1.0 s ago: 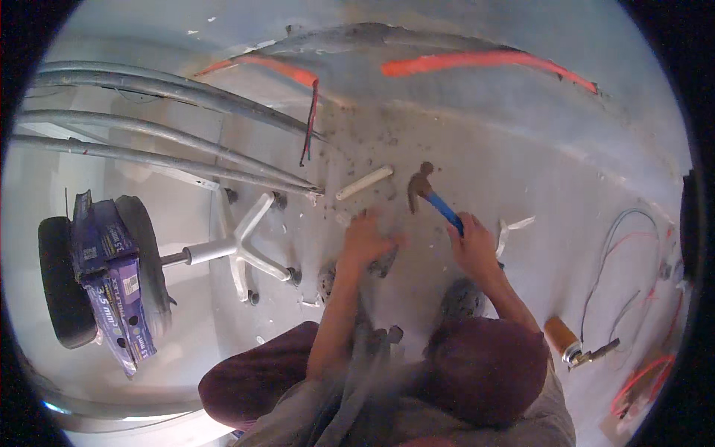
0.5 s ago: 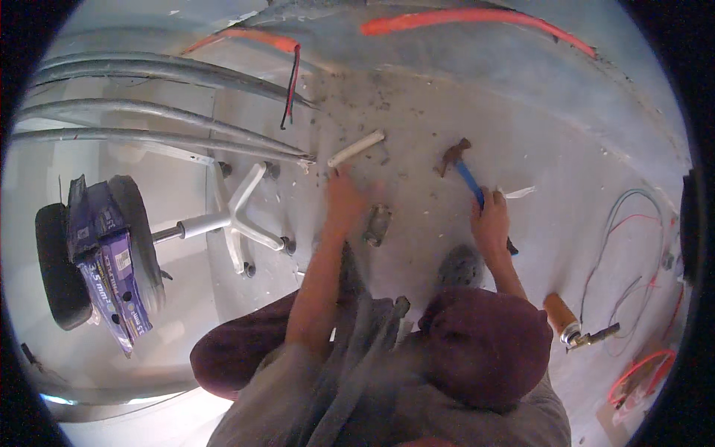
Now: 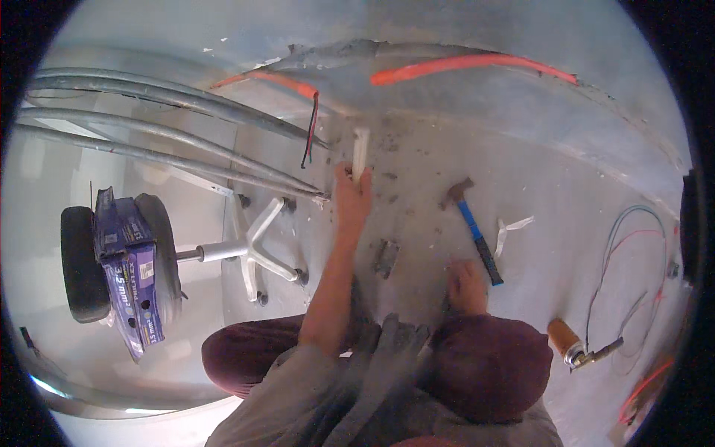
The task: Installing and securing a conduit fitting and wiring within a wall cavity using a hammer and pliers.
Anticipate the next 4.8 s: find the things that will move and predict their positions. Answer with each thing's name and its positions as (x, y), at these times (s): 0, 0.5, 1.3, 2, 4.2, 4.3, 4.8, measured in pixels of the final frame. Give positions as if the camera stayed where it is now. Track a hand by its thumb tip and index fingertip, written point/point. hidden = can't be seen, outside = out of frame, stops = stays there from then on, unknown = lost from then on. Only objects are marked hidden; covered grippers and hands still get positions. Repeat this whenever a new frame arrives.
white stick-shaped tool: (360, 156) (341, 80) (330, 80) (338, 92) (329, 76) (334, 95) (335, 91)
left hand: (363, 173)/(350, 168) (345, 93)/(339, 95) (335, 98)/(322, 87) (340, 113)/(324, 96) (335, 98)/(321, 89) (339, 113)/(323, 101) (341, 108)/(326, 97)
right hand: (449, 277)/(449, 264) (444, 280)/(444, 273) stops

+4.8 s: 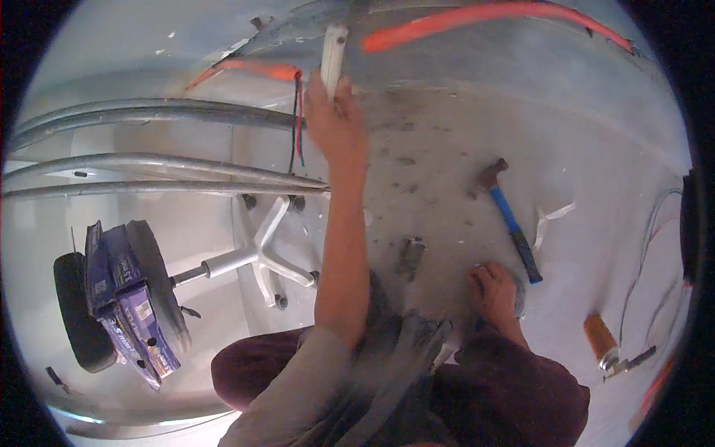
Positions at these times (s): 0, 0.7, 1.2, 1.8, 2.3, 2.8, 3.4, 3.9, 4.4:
white stick-shaped tool: (332, 61) (319, 51) (334, 52) (318, 52) (356, 125) (378, 151) stops
metal electrical box: (410, 257) (410, 257) (410, 257) (410, 257) (410, 257) (410, 257) (432, 203) (279, 36) (314, 32)
left hand: (345, 82)/(323, 71) (336, 70)/(319, 69) (342, 70)/(328, 71) (332, 72)/(314, 67) (356, 144)/(343, 133) (419, 256)/(395, 233) (426, 225)/(419, 190) (301, 69)/(255, 29) (322, 57)/(303, 18)
right hand: (475, 282)/(477, 272) (474, 281)/(476, 271) (475, 282)/(477, 271) (475, 279)/(478, 271) (476, 278)/(477, 268) (451, 273)/(449, 263) (463, 269)/(464, 262) (484, 252)/(483, 246) (491, 156)/(484, 130)

